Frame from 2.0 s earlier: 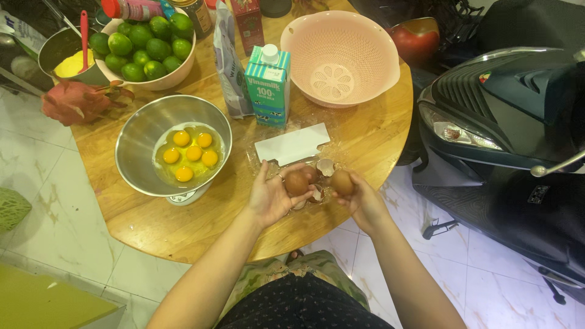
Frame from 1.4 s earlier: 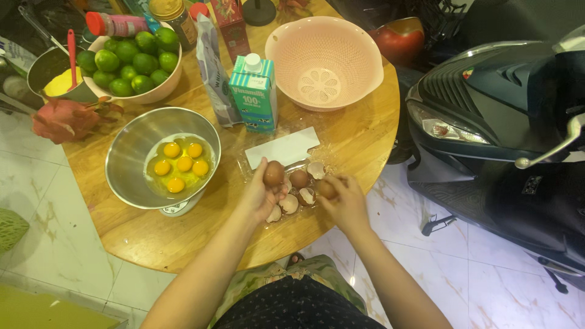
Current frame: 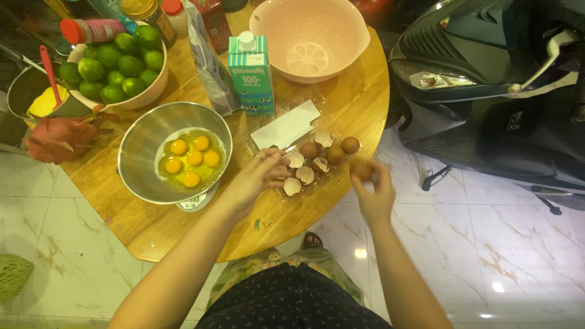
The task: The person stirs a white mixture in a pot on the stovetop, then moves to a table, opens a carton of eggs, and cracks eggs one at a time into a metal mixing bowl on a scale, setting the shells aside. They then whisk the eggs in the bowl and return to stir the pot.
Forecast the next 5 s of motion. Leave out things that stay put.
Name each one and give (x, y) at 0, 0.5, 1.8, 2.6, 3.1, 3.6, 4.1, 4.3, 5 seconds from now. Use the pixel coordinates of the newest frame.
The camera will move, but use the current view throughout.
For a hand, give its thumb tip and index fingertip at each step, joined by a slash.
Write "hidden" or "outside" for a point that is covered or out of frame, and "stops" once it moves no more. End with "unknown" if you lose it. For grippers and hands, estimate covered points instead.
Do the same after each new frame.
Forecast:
brown egg: (362, 170) (332, 124) stops
brown egg: (335, 155) (335, 155) (345, 150) (352, 184) (333, 160) (172, 136) (177, 135) (181, 132) (173, 131)
left hand: (275, 154)/(283, 154) (244, 169)/(252, 165) (253, 177)/(261, 175) (231, 150)/(242, 151) (155, 133)/(162, 126) (174, 143)/(172, 125) (183, 135)/(182, 124) (187, 135)/(187, 123) (178, 144)/(173, 122)
right hand: (353, 176)/(368, 160) (332, 126)/(337, 116) (360, 144)/(344, 143) (348, 193)/(359, 174) (329, 173)/(343, 150) (184, 141)/(179, 125) (182, 141)/(181, 124) (185, 140)/(185, 122) (198, 141)/(176, 122)

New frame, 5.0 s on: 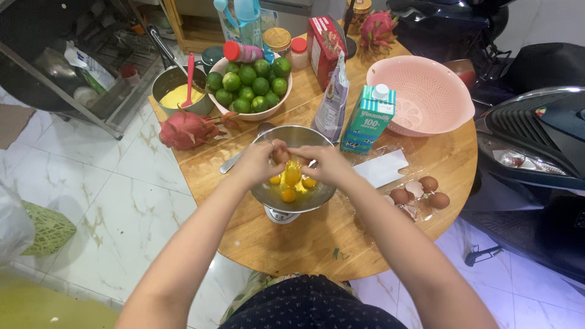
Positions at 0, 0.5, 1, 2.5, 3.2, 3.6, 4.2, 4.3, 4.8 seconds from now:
brown egg: (289, 156) (300, 112) (300, 122) (307, 163) (392, 192) hidden hidden hidden hidden
left hand: (282, 166)/(283, 147) (273, 128)/(282, 107) (272, 132)/(285, 114) (302, 173)/(291, 160) (355, 192)/(346, 201) (284, 208)/(285, 206) (15, 276)/outside outside outside
right hand: (302, 169)/(290, 148) (319, 124)/(303, 88) (312, 132)/(296, 99) (313, 163)/(310, 148) (383, 199)/(392, 177) (388, 185)/(390, 185) (142, 233)/(138, 241) (107, 251)/(104, 262) outside

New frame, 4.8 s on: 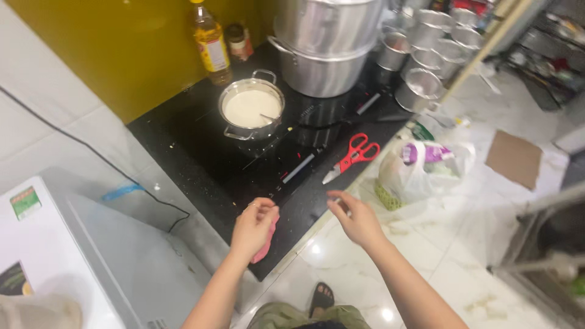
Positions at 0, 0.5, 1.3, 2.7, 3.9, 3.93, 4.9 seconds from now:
metal spoon: (269, 118) (269, 118) (242, 101) (243, 93) (253, 107) (253, 104) (257, 116)
left hand: (276, 211)/(274, 207) (252, 189)/(250, 188) (215, 140)/(226, 148) stops
right hand: (331, 206)/(331, 194) (322, 165)/(322, 151) (249, 106)/(247, 104) (255, 96)/(252, 94) (284, 93)/(278, 100) (284, 90)/(278, 98) (269, 120)/(264, 120)

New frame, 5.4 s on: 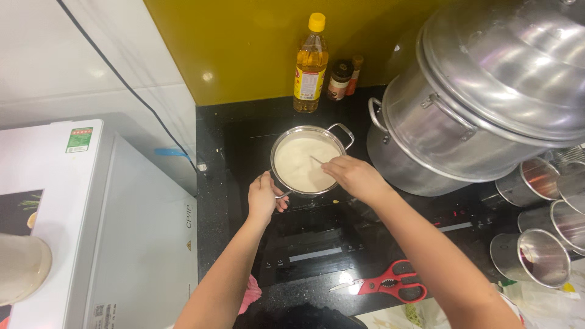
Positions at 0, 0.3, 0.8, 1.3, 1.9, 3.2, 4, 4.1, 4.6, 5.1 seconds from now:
metal spoon: (316, 160) (332, 173) (333, 179) (329, 154) (306, 170) (341, 180) (318, 193) hidden hidden hidden
left hand: (266, 171)/(275, 182) (265, 172)/(275, 183) (264, 172)/(274, 181) (264, 170)/(274, 180) (264, 171)/(273, 181) (264, 173)/(275, 184) (306, 232)/(312, 244) (322, 252)/(328, 261) outside outside
right hand: (330, 175)/(324, 167) (338, 184)/(340, 179) (353, 166)/(346, 174) (369, 157)/(358, 159) (316, 177)/(313, 173) (355, 169)/(353, 175) (316, 208)/(317, 189) (316, 221)/(317, 188) outside unknown

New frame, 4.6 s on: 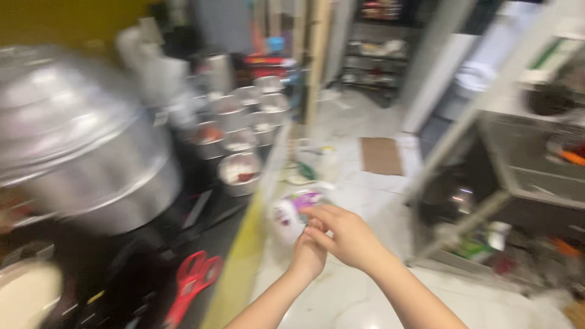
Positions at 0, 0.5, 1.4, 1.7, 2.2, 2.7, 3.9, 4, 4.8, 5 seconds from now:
wire whisk: hidden hidden hidden hidden outside outside (562, 185) (550, 210) outside outside
left hand: (326, 232)/(328, 220) (539, 285)/(522, 264) outside outside outside outside outside outside outside outside
right hand: (309, 233)/(303, 212) outside outside outside outside outside outside outside outside outside

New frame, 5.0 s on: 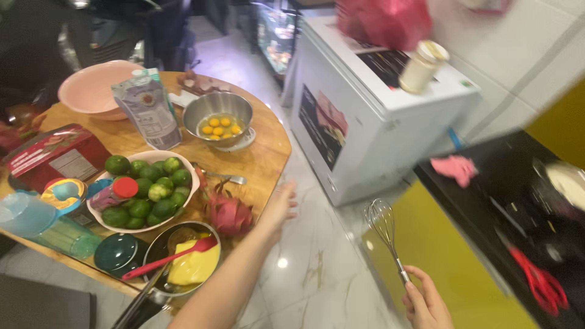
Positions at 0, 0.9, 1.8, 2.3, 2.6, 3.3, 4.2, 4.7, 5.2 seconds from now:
metal mixing bowl: (218, 118) (201, 130) (239, 210) (214, 168) (206, 168) (202, 166) stops
white kitchen scale: (241, 141) (241, 141) (184, 161) (182, 140) stops
wire whisk: (392, 249) (277, 114) (237, 145) (214, 163) (205, 177) (218, 182) (211, 177) stops
left hand: (292, 185)/(294, 187) (194, 167)/(198, 170) (252, 254)/(253, 253) (225, 214)/(230, 210) (200, 213)/(217, 221) (194, 213)/(210, 219) stops
right hand: (409, 286)/(407, 272) (290, 123)/(290, 126) (196, 165)/(187, 156) (228, 144)/(216, 153) (223, 156)/(214, 169) (224, 154)/(214, 167) (220, 158)/(215, 165) stops

